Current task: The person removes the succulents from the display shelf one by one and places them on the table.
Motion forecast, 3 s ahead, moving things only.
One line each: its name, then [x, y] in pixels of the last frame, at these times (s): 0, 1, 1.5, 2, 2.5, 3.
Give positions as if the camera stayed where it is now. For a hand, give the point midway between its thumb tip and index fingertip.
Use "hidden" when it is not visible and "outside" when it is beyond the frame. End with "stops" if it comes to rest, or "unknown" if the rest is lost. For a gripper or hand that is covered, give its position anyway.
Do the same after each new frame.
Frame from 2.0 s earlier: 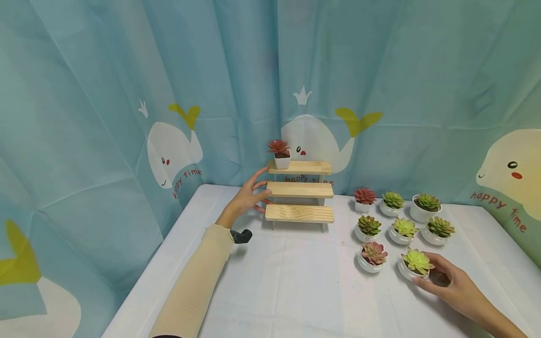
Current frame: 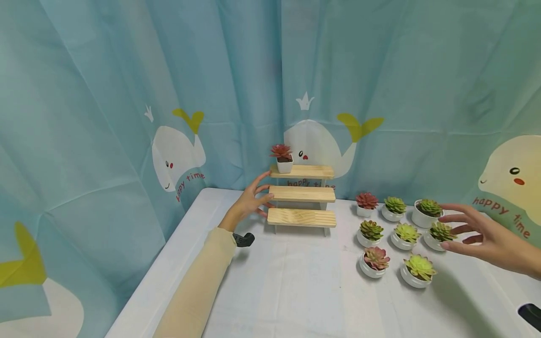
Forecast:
right hand: [441, 225] [407, 192] [384, 176] [365, 168] [341, 162] [319, 158]

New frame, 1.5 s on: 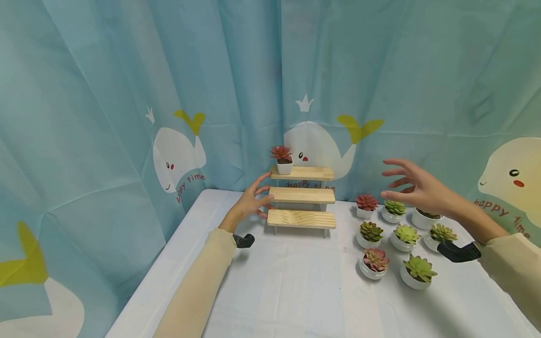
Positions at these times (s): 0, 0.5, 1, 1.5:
right hand: [383, 178] [365, 169] [340, 164] [318, 160]

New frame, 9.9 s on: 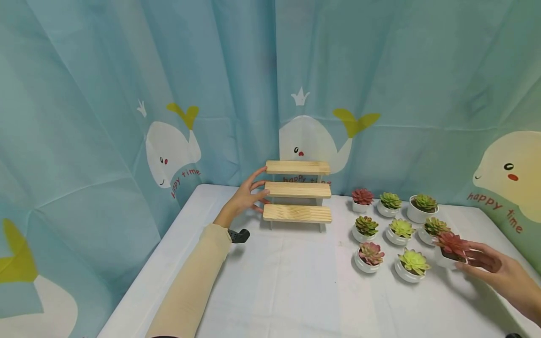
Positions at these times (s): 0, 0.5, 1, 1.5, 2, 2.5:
right hand: [457, 254] [455, 261] [452, 260] [455, 260] [461, 245] [471, 220]

